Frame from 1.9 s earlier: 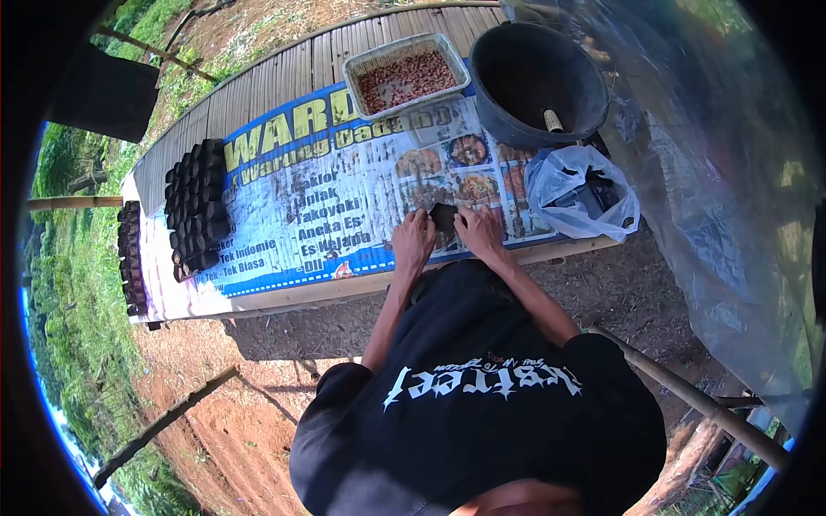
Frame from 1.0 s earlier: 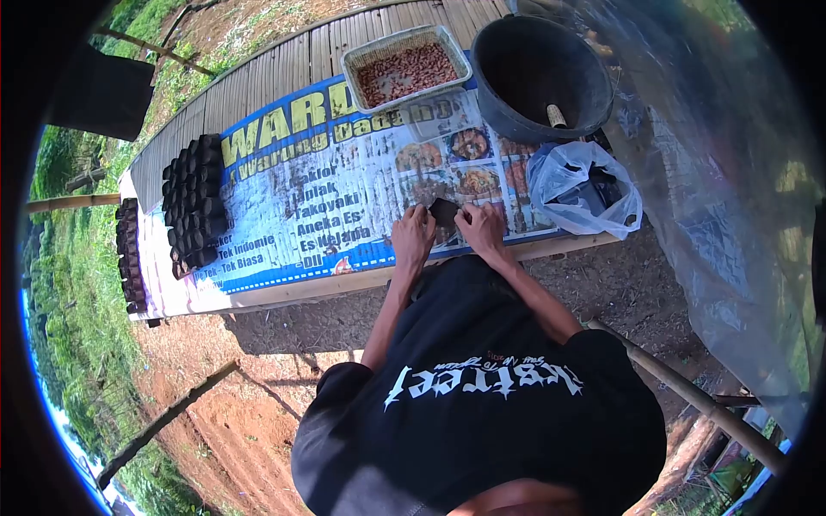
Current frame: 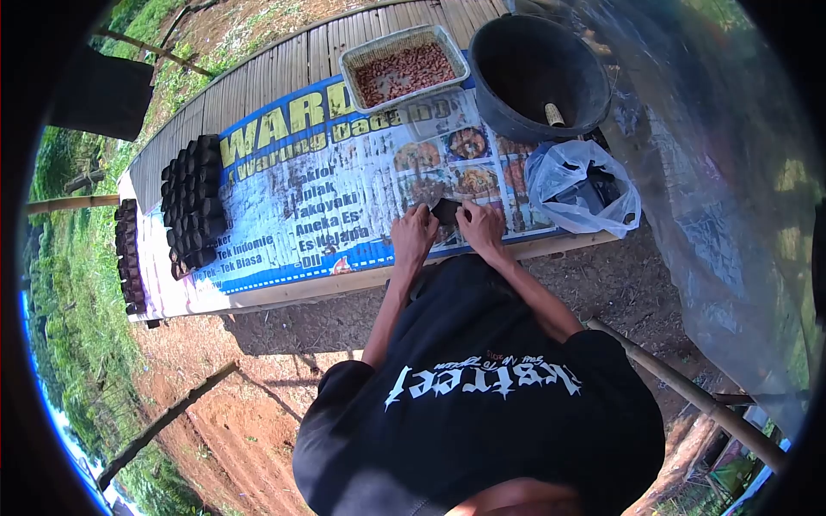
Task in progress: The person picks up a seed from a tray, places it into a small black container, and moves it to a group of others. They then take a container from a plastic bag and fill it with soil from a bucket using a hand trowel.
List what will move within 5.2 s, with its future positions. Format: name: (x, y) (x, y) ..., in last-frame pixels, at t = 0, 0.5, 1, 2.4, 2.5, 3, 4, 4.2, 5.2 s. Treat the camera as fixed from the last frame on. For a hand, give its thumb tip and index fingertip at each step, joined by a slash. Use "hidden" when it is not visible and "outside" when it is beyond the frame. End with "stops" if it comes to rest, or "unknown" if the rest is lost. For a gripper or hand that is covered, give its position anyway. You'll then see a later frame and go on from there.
left hand: (433, 218)/(425, 219) (433, 226)/(422, 206) (434, 224)/(430, 198) (435, 224)/(424, 193) (436, 224)/(424, 192) (413, 168)/(408, 151) (389, 170)/(382, 155) (379, 157)/(373, 144) (411, 108)/(406, 100)
right hand: (459, 210)/(465, 214) (466, 217)/(471, 200) (449, 222)/(449, 192) (450, 207)/(452, 191) (451, 207)/(452, 192) (464, 155)/(462, 140) (402, 95)/(398, 81) (401, 92)/(396, 86) (416, 99)/(413, 95)

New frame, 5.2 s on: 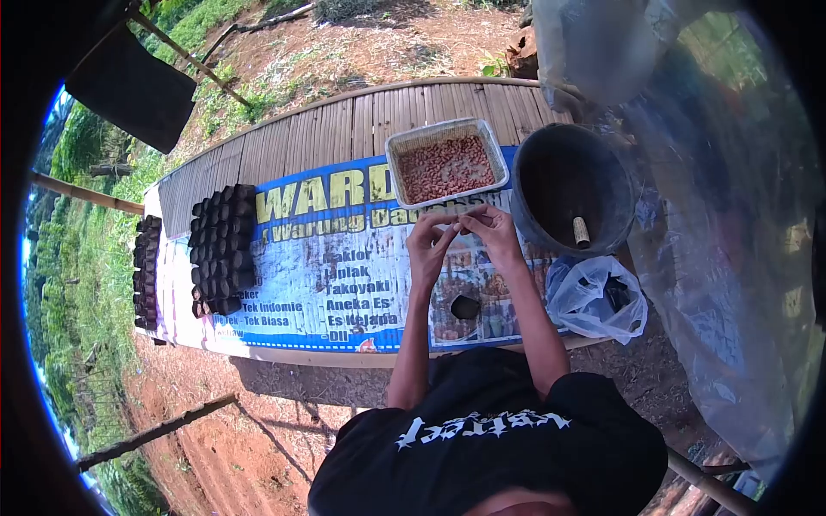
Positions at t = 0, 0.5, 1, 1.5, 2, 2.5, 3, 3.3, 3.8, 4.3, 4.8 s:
left hand: (458, 228)/(454, 219) (457, 234)/(456, 233) (436, 228)/(446, 231) (411, 228)/(424, 233) (398, 228)/(402, 227) (419, 222)/(420, 220) (433, 208)/(434, 208) (436, 215)/(436, 214) (430, 215)/(437, 218) (418, 217)/(424, 217) (431, 178)/(427, 177)
right hand: (464, 221)/(461, 214) (465, 241)/(465, 231) (465, 241)/(466, 231) (464, 230)/(467, 221) (448, 190)/(442, 180) (439, 174)/(440, 169) (442, 213)/(445, 203) (447, 216)/(447, 208) (448, 219)/(443, 211) (456, 228)/(457, 223) (459, 166)/(467, 155)

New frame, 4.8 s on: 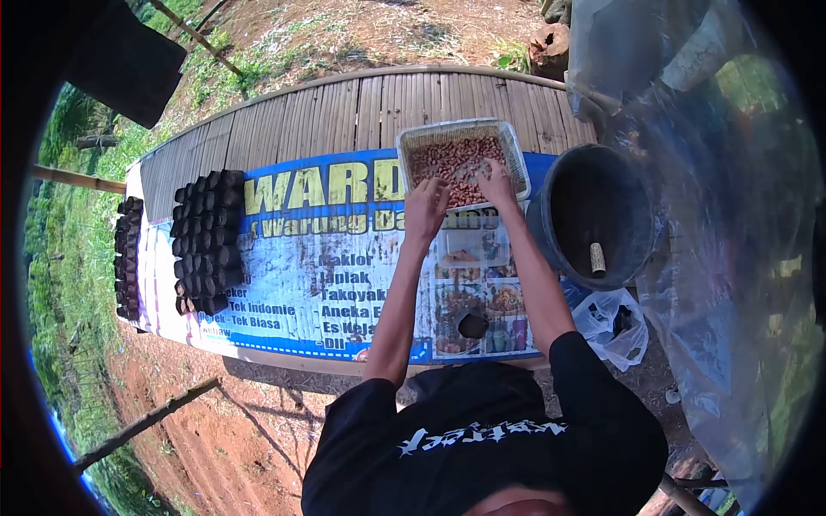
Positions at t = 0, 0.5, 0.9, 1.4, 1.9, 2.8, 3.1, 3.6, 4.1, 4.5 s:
small reddish seed: hidden hidden hidden (462, 173) (472, 199) (500, 287) (516, 309) (511, 320) (520, 314) (519, 329)
left hand: (449, 187)/(445, 185) (452, 181)/(442, 179) (453, 187)/(447, 183) (453, 188)/(450, 169) (470, 203)/(469, 192) (493, 291)/(494, 273) (507, 313)/(508, 305) (499, 318)/(500, 309) (472, 300)/(484, 294) (513, 330)/(513, 323)
right hand: (477, 172)/(486, 159) (463, 179)/(456, 166) (471, 172)/(473, 164) (469, 174)/(470, 165) (479, 205)/(476, 195) (503, 306)/(507, 283) (522, 318)/(523, 304) (525, 336)/(521, 322) (526, 324)/(525, 309) (527, 339)/(527, 322)

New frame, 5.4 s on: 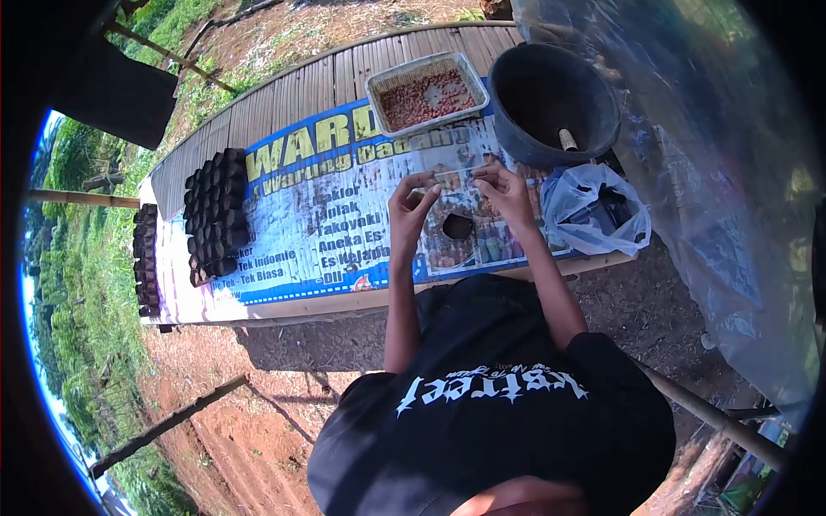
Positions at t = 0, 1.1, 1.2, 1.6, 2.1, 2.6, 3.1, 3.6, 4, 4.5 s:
small reddish seed: (474, 179) (454, 226) hidden hidden hidden hidden hidden hidden hidden hidden
left hand: (438, 189)/(432, 179) (450, 245)/(446, 217) stops
right hand: (477, 185)/(475, 180) (462, 230)/(459, 224) (464, 225)/(462, 219) (460, 227)/(465, 221) (458, 228)/(463, 223) (456, 229)/(462, 224) (458, 225)/(470, 211) (455, 231)/(467, 216) (457, 230)/(468, 216) (462, 223)/(467, 217)

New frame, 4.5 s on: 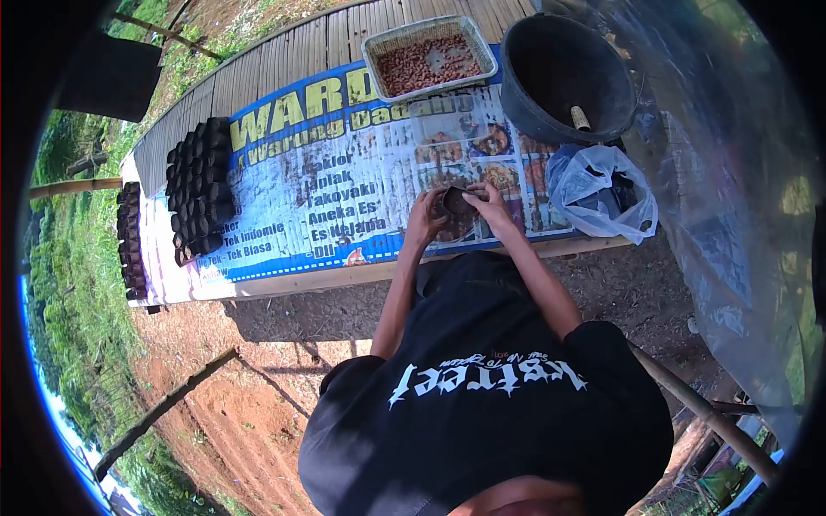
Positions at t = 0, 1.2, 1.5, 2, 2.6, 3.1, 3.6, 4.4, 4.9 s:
small black soil container: (457, 201) (457, 200) (458, 201) (461, 207) (461, 206) (461, 214) (464, 212) (477, 229) (483, 226)
left hand: (448, 219)/(445, 189) (450, 204)/(434, 193) (451, 202)/(438, 207) (448, 206)/(440, 208) (449, 207)/(441, 212) (445, 208)/(435, 212) (453, 207)/(447, 206) (465, 228)/(456, 223) (470, 221)/(463, 221)
right hand: (463, 197)/(469, 190) (463, 195)/(473, 189) (470, 193)/(477, 195) (470, 199)/(475, 200) (473, 199)/(478, 201) (481, 208)/(484, 203) (475, 217)/(480, 220) (490, 221)/(497, 229) (495, 226)/(497, 232)

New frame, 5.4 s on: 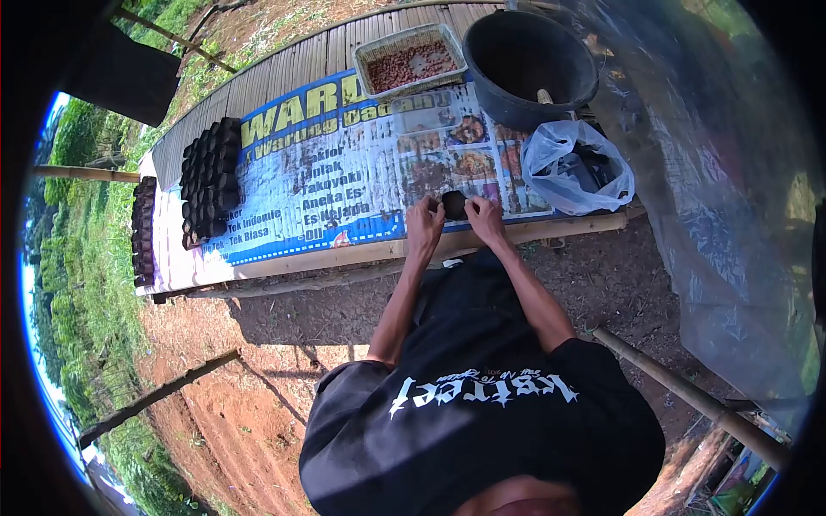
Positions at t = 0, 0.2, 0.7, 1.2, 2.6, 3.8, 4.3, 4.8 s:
small black soil container: (453, 205) (456, 208) (457, 207) (452, 205) (442, 198) (432, 201) stops
left hand: (441, 204)/(436, 207) (442, 206)/(437, 208) (450, 220)/(442, 202) (447, 218)/(436, 207) (426, 206)/(427, 186) (424, 216)/(417, 200) (426, 226)/(413, 204) (426, 229)/(409, 211)
right hand: (466, 198)/(470, 206) (467, 205)/(473, 214) (464, 220)/(469, 195) (458, 215)/(458, 192) (446, 210)/(449, 183) (442, 208)/(439, 187) (453, 202)/(438, 191) (448, 201)/(434, 200)

